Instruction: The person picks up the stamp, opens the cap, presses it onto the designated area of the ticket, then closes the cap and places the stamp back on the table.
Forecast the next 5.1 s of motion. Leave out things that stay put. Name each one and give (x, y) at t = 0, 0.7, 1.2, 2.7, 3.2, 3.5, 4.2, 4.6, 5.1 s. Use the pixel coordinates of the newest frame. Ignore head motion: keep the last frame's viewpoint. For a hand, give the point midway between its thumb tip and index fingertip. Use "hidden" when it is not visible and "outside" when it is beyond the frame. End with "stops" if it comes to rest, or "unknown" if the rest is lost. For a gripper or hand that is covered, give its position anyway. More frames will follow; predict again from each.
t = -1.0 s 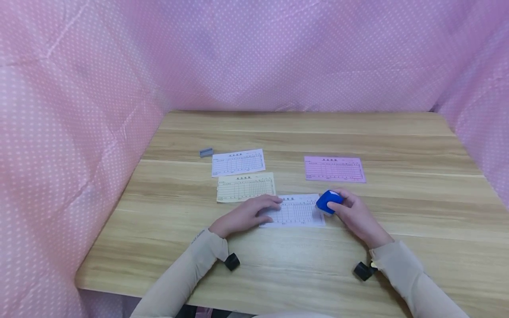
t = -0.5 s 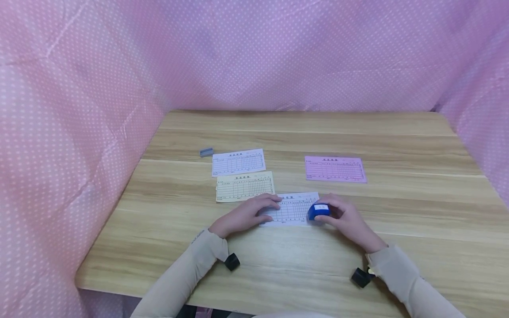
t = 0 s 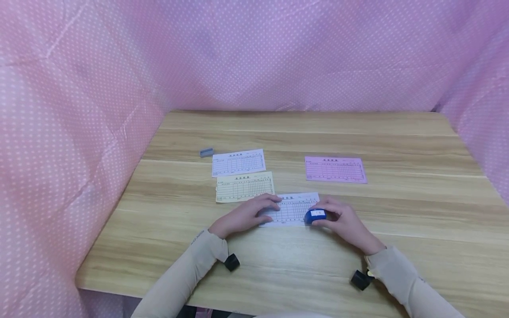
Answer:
blue stamp: (315, 216) (315, 217) (315, 217) (315, 217) (315, 217) (315, 218) (322, 209) (327, 205) (326, 204)
right hand: (311, 219) (310, 220) (310, 221) (310, 222) (311, 221) (311, 221) (318, 209) (324, 203) (322, 204)

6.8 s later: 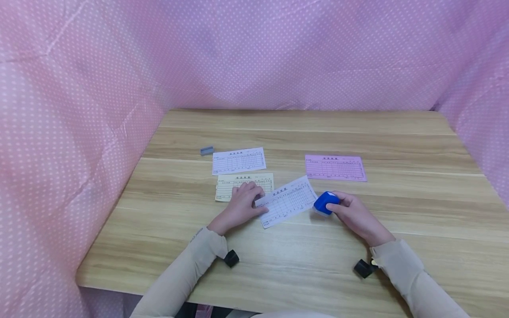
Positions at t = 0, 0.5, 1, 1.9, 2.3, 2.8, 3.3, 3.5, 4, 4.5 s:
white paper ticket: (286, 201) (286, 206) (287, 206) (290, 200) (288, 194) (290, 181) (301, 172) (303, 170) (312, 165) (322, 165)
left hand: (265, 207) (261, 202) (260, 201) (262, 198) (260, 191) (263, 181) (272, 172) (275, 170) (283, 166) (294, 164)

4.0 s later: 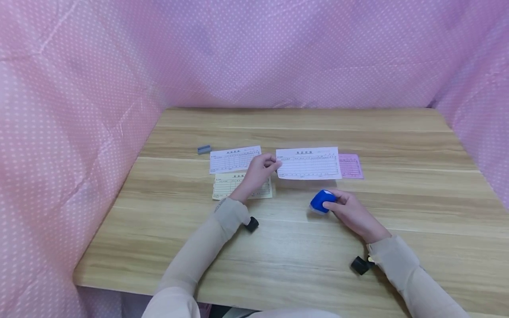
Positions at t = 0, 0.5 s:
white paper ticket: (309, 163) (319, 163)
left hand: (280, 164) (291, 162)

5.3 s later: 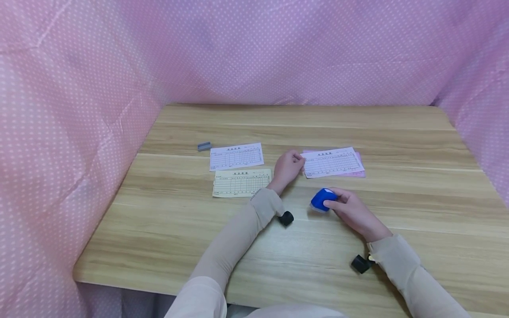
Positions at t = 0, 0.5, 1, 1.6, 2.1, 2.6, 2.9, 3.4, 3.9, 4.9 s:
left hand: (304, 160) (304, 157) (306, 157) (300, 159) (278, 161) (253, 161) (244, 162) (231, 164) (220, 164) (218, 177)

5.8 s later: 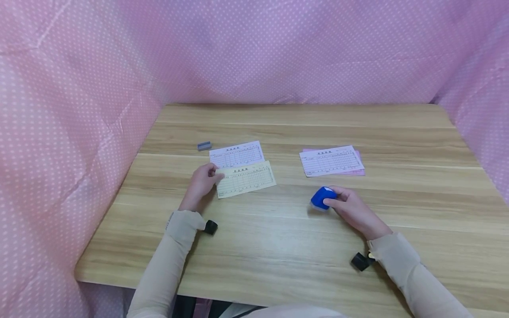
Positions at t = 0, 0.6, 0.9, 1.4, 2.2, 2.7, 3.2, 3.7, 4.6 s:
yellow paper ticket: (245, 179) (248, 175) (258, 180) (276, 195) (282, 200) stops
left hand: (218, 176) (219, 173) (228, 176) (248, 186) (254, 192) (254, 193) (255, 192) (263, 196) (266, 205)

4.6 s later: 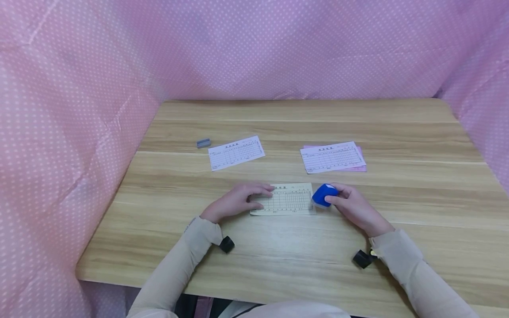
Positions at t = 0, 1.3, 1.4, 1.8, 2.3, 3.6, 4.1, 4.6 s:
blue stamp: (324, 195) (309, 205) stops
right hand: (321, 194) (304, 206) stops

